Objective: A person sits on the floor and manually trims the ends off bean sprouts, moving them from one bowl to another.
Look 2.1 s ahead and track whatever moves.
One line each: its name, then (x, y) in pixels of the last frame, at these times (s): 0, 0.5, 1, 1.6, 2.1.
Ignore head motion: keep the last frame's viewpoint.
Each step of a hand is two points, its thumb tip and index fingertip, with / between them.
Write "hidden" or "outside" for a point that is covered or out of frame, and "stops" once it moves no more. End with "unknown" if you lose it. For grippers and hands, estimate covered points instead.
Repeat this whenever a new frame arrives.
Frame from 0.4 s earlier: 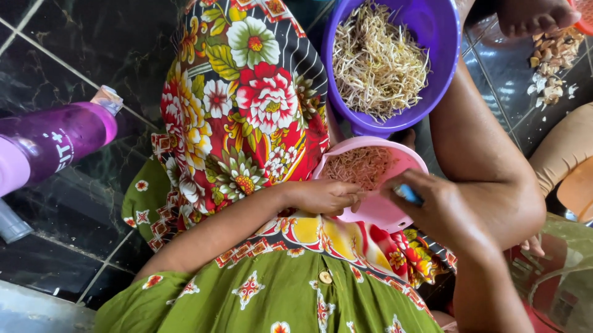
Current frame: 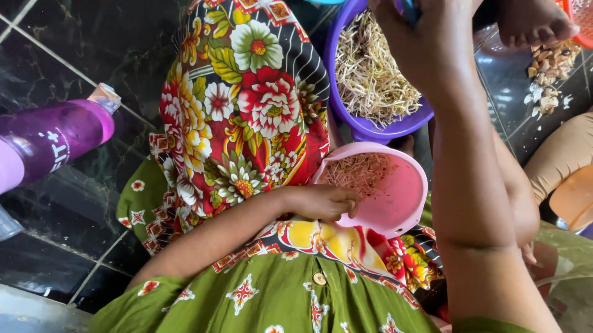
blue utility knife: (407, 9) (385, 96) (431, 96) (472, 129) (484, 115)
single bean sprout: hidden hidden (411, 87) (422, 115) (431, 100)
right hand: (378, 1)/outside (369, 105)/(384, 94) (408, 95)/(414, 95) (438, 121)/(434, 110) (445, 110)/(443, 94)

